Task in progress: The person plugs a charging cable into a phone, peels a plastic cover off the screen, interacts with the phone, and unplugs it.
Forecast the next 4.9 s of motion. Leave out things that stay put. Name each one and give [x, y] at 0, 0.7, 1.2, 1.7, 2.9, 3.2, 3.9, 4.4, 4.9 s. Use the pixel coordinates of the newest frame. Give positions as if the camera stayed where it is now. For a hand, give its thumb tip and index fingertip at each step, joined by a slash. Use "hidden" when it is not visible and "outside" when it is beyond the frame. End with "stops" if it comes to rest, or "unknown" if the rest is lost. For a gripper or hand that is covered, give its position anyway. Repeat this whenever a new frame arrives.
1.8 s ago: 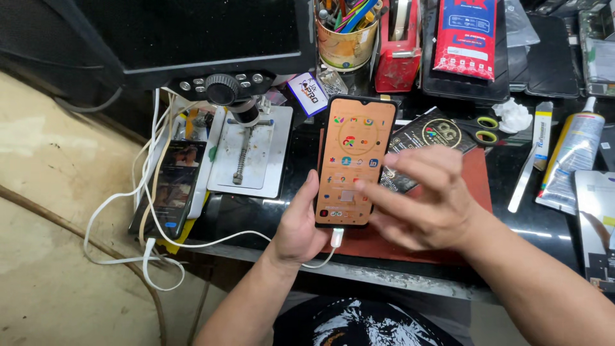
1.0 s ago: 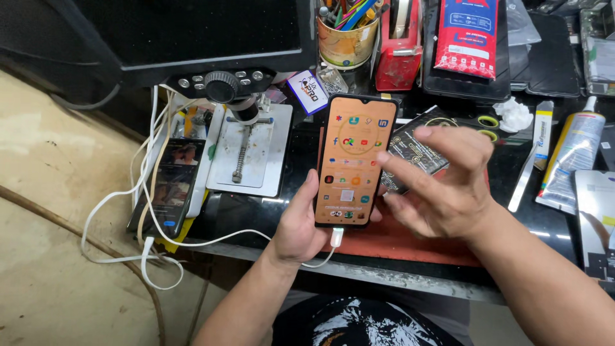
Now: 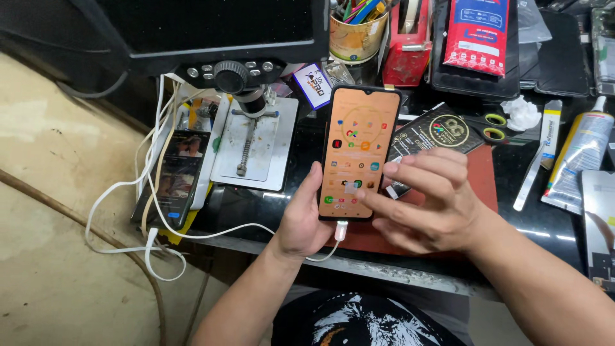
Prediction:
black smartphone with printed screen film: [357, 153] [354, 150] [363, 157] [365, 160] [362, 160] [362, 160] [361, 161] [367, 157] [371, 151]
white charging cable with lit plug: [275, 235] [274, 231] [276, 232] [278, 232] [278, 233] [277, 232] [277, 232] [280, 231] [287, 231]
left hand: [316, 163]/[374, 160] [308, 162]/[369, 160] [320, 167]/[373, 160] [321, 171]/[365, 158] [318, 169]/[370, 162] [319, 168]/[366, 158] [319, 168]/[366, 157] [323, 164]/[381, 161] [326, 162]/[390, 169]
right hand: [377, 225]/[360, 196] [370, 238]/[355, 217] [388, 206]/[387, 154] [374, 215]/[365, 175] [374, 225]/[363, 187] [384, 200]/[380, 156] [385, 212]/[383, 165] [400, 180]/[385, 131] [419, 170]/[382, 122]

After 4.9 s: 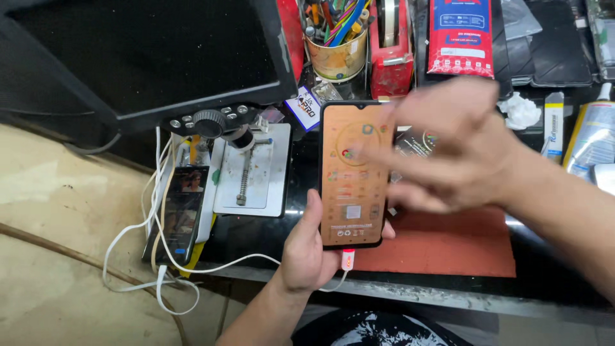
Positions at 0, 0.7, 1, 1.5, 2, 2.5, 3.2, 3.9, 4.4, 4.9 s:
black smartphone with printed screen film: [356, 175] [351, 176] [343, 171] [341, 168] [345, 160] [341, 159] [339, 163] [340, 164] [337, 165] [334, 166]
white charging cable with lit plug: [280, 263] [278, 264] [276, 260] [273, 258] [273, 253] [271, 252] [271, 254] [273, 254] [273, 254] [267, 257]
left hand: [311, 191]/[378, 189] [305, 193]/[375, 188] [300, 190]/[365, 177] [298, 188]/[346, 166] [301, 176]/[357, 159] [298, 176]/[351, 159] [297, 180]/[348, 160] [298, 181]/[353, 165] [295, 181]/[357, 167] [293, 180]/[356, 175]
right hand: [398, 196]/[355, 151] [417, 205]/[382, 145] [426, 220]/[400, 166] [377, 231]/[357, 179] [393, 207]/[377, 154] [366, 237]/[344, 200] [363, 231]/[344, 196] [376, 223]/[364, 180] [394, 309]/[358, 300] [596, 317]/[515, 301]

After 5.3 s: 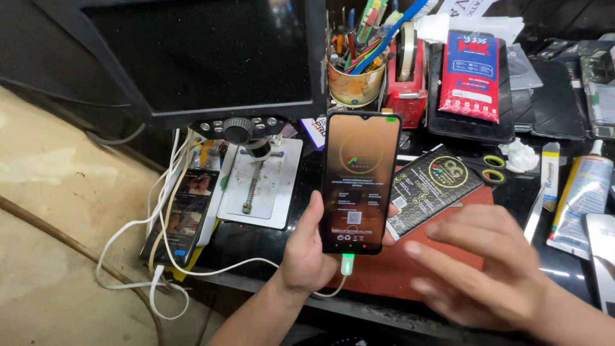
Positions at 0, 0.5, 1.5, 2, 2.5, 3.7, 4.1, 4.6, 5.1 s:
black smartphone with printed screen film: [359, 183] [363, 180] [364, 181] [367, 182] [362, 179] [365, 180] [370, 184] [373, 185] [375, 187]
left hand: [315, 193]/[380, 195] [317, 194]/[383, 201] [320, 193]/[380, 193] [323, 195]/[385, 198] [319, 192]/[381, 197] [321, 191]/[382, 193] [323, 195]/[385, 197] [325, 197]/[389, 197] [327, 199]/[394, 203]
right hand: [419, 284]/[416, 247] [365, 291]/[362, 240] [365, 288]/[367, 233] [374, 293]/[377, 236] [377, 288]/[376, 240] [381, 292]/[384, 238] [373, 298]/[375, 248] [369, 300]/[372, 249] [411, 314]/[418, 242]

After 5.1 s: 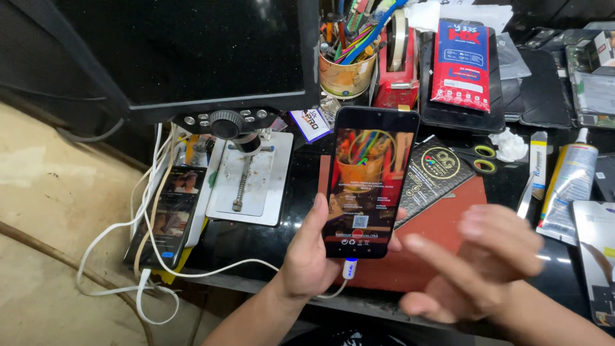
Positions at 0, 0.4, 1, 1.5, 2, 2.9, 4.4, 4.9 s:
black smartphone with printed screen film: [369, 182] [369, 185] [373, 182] [373, 170] stops
white charging cable with lit plug: [279, 271] [274, 274] [277, 257] [283, 243] [283, 245] [282, 252] stops
left hand: [319, 195]/[388, 197] [318, 198]/[399, 207] [323, 188]/[413, 212] [324, 180]/[397, 187] [322, 185]/[395, 194] [321, 184]/[387, 188] [321, 184]/[385, 184] [328, 185]/[385, 180]
right hand: [409, 311]/[414, 237] [477, 277]/[493, 201] [474, 256]/[483, 214] [451, 261]/[442, 241] [417, 275]/[409, 265] [396, 291]/[392, 261] [362, 278]/[364, 229] [356, 283]/[361, 236]

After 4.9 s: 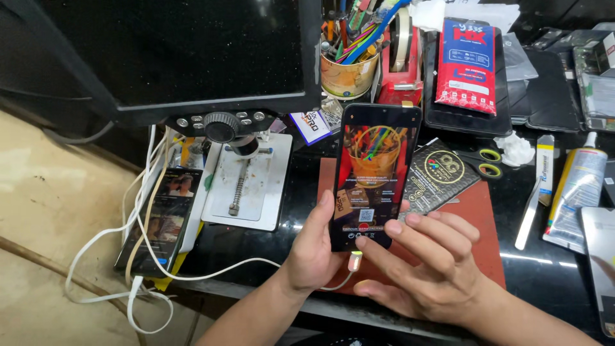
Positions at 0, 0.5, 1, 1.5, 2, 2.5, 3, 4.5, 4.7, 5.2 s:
black smartphone with printed screen film: [373, 178] [376, 179] [376, 178] [374, 181] [371, 177] [371, 178] [364, 175] [370, 177] [378, 180] [381, 195]
left hand: [330, 192]/[389, 188] [333, 194]/[391, 194] [330, 191]/[390, 189] [329, 190]/[393, 188] [326, 190]/[387, 189] [326, 190]/[387, 191] [319, 186]/[381, 179] [325, 187]/[387, 185] [332, 189]/[394, 189] [340, 189]/[404, 204]
right hand: [358, 296]/[364, 246] [377, 282]/[381, 225] [396, 280]/[405, 215] [410, 253]/[423, 194] [404, 266]/[408, 211] [401, 265]/[405, 213] [392, 277]/[393, 229] [383, 279]/[385, 221] [438, 216]/[445, 172] [437, 168]/[418, 165]

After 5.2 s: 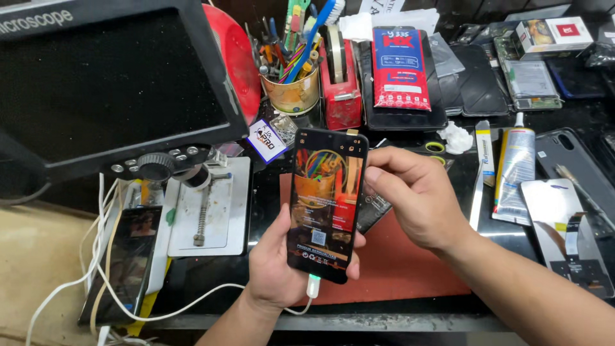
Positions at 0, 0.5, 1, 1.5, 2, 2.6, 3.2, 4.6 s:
black smartphone with printed screen film: [326, 205] [328, 201] [327, 201] [328, 200] [304, 185] [303, 185] [298, 185] [297, 184]
white charging cable with lit plug: [244, 287] [243, 290] [238, 290] [238, 291] [234, 291] stops
left hand: [286, 205]/[349, 210] [286, 206]/[349, 206] [288, 208]/[347, 204] [287, 208]/[345, 205] [265, 200]/[323, 188] [263, 202]/[320, 190] [259, 201]/[317, 191] [258, 201]/[320, 192]
right hand: [368, 172]/[354, 172] [368, 166]/[356, 173] [370, 167]/[359, 172] [370, 166]/[358, 169] [372, 200]/[358, 184] [344, 253]/[325, 245] [328, 273]/[312, 261] [327, 262]/[311, 250]

